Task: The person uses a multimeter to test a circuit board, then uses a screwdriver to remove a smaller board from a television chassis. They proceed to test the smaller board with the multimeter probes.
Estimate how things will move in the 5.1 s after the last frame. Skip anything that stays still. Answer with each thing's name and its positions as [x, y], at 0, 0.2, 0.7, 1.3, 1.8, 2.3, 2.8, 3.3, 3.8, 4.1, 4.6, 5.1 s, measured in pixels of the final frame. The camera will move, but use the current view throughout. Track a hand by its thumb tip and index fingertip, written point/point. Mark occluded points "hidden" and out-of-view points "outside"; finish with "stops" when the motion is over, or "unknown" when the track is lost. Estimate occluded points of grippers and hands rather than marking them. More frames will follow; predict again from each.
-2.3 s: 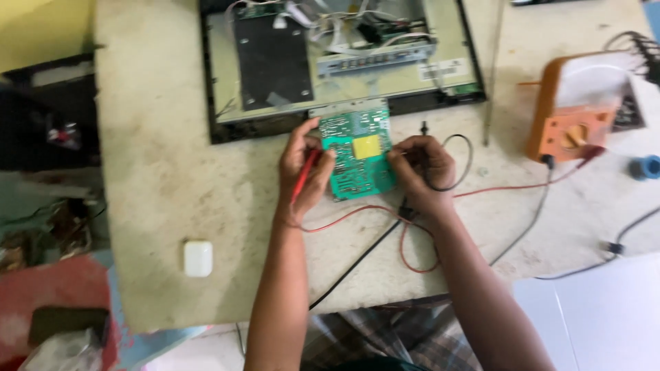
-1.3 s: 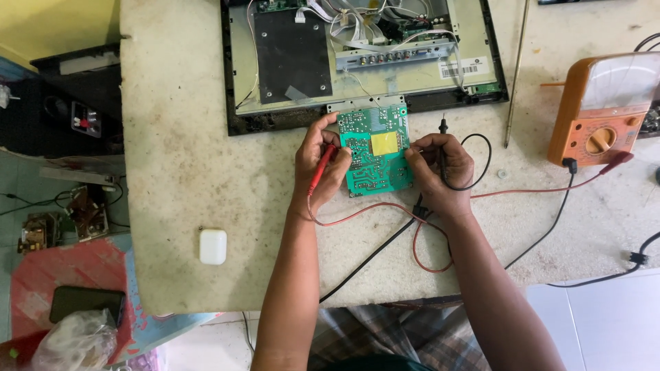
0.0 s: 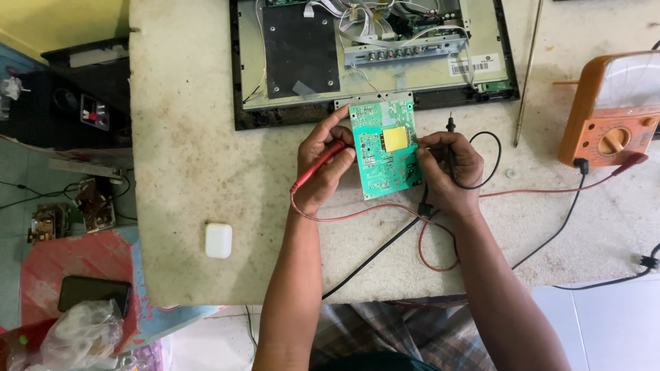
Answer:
green and white circuit board with yellow transformer: [387, 147] [386, 145] [381, 151] [418, 125] [402, 125] [382, 142] stops
red multimeter probe: [318, 165] [318, 164] [326, 161] [333, 158] [324, 165] [316, 166] stops
black multimeter probe: [451, 142] [451, 142] [425, 155] hidden hidden [446, 144] stops
left hand: [356, 154]/[347, 110] [357, 152]/[341, 104] [375, 159]/[337, 100] [365, 137]/[354, 112] [358, 134]/[360, 133] [346, 131]/[350, 128] stops
right hand: [419, 152]/[423, 143] [423, 154]/[424, 141] [403, 194]/[391, 151] [472, 146]/[441, 134] [423, 158]/[428, 126] [408, 158]/[413, 156] stops

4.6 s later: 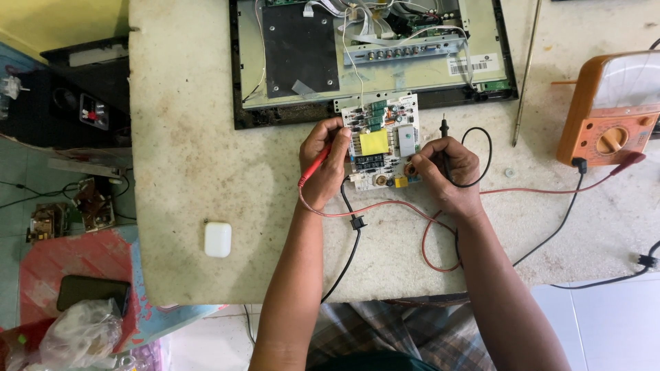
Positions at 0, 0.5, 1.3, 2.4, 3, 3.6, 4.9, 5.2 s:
black multimeter probe: [444, 143] [445, 143] [445, 143] [444, 143] [447, 142] [443, 143] [461, 142] [454, 137]
right hand: [408, 155]/[413, 156] [411, 155]/[415, 156] [412, 155]/[416, 157] [410, 155]/[416, 156] [416, 154]/[424, 135] [415, 155]/[419, 135] [428, 154]/[427, 128] [418, 157]/[424, 132]

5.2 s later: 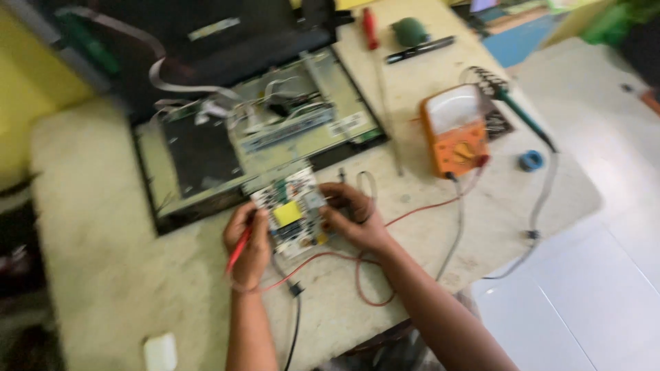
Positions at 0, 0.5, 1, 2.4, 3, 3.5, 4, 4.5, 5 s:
green and white circuit board with yellow transformer: [291, 213] [294, 213] [293, 214] [300, 226] [300, 231] stops
red multimeter probe: [239, 247] [242, 246] [240, 245] [263, 243] [229, 232] [231, 224] [237, 222] [242, 219] [238, 211]
black multimeter probe: [344, 188] [336, 190] [333, 191] [337, 200] [348, 196] [356, 193] [347, 191] stops
left hand: [260, 212]/[261, 208] [262, 213]/[262, 209] [260, 215]/[263, 211] [269, 215]/[264, 206] [240, 213]/[233, 205] [241, 208]/[242, 211] [246, 211]/[252, 225] [247, 210]/[253, 217] [239, 213]/[241, 204]
right hand: [322, 213]/[320, 191] [316, 212]/[316, 188] [313, 213]/[314, 189] [320, 214]/[321, 195] [352, 187]/[344, 187] [336, 189]/[342, 192] [338, 191]/[339, 191] stops

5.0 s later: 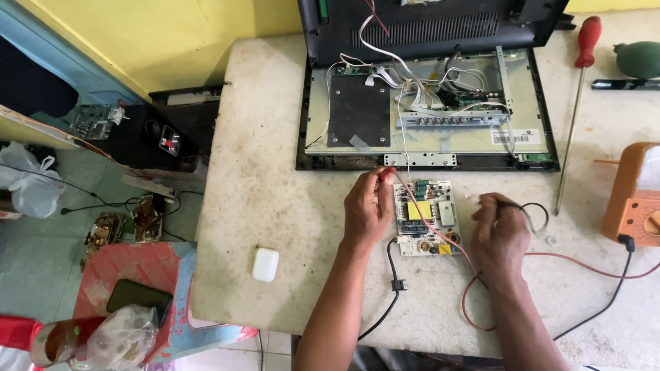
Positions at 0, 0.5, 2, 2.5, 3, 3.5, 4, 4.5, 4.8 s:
red multimeter probe: [385, 176] [395, 168] [420, 193] stops
black multimeter probe: [499, 203] [485, 208] stops
long red-handled screwdriver: [574, 115] [574, 115] [584, 76] [525, 54] [450, 26] outside outside outside outside
left hand: [386, 178]/[390, 171] [395, 184]/[393, 183] [377, 122]/[379, 111] [379, 95]/[378, 70] [369, 92]/[377, 71] [361, 79]/[368, 56] [378, 53]/[378, 59] [381, 47]/[381, 66] [380, 48]/[381, 64]
right hand: [484, 199]/[478, 200] [472, 198]/[469, 193] [582, 115]/[595, 121] unknown

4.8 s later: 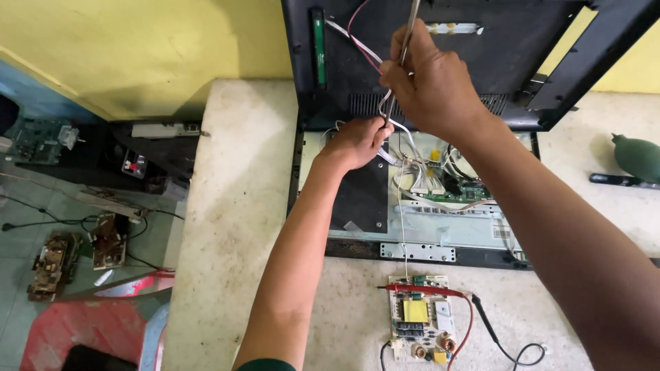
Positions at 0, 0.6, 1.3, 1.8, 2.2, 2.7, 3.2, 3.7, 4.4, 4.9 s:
long red-handled screwdriver: [412, 19] [423, 12] [402, 26] outside [445, 9] [450, 54] [444, 57] [461, 49] [472, 47] [498, 46]
left hand: [386, 127]/[384, 138] [389, 126]/[388, 134] [378, 137]/[374, 144] outside outside [385, 95]/[381, 95] [400, 116]/[397, 121] [376, 149]/[385, 148] [380, 143]/[385, 144] [379, 148]/[386, 143]
right hand: [389, 65]/[398, 57] [393, 63]/[405, 56] [377, 71]/[370, 55] [396, 84]/[401, 93] [411, 91]/[419, 99] [400, 85]/[406, 79] [397, 85]/[406, 82] [409, 81]/[406, 70] [417, 87]/[411, 71] [431, 81]/[421, 66]

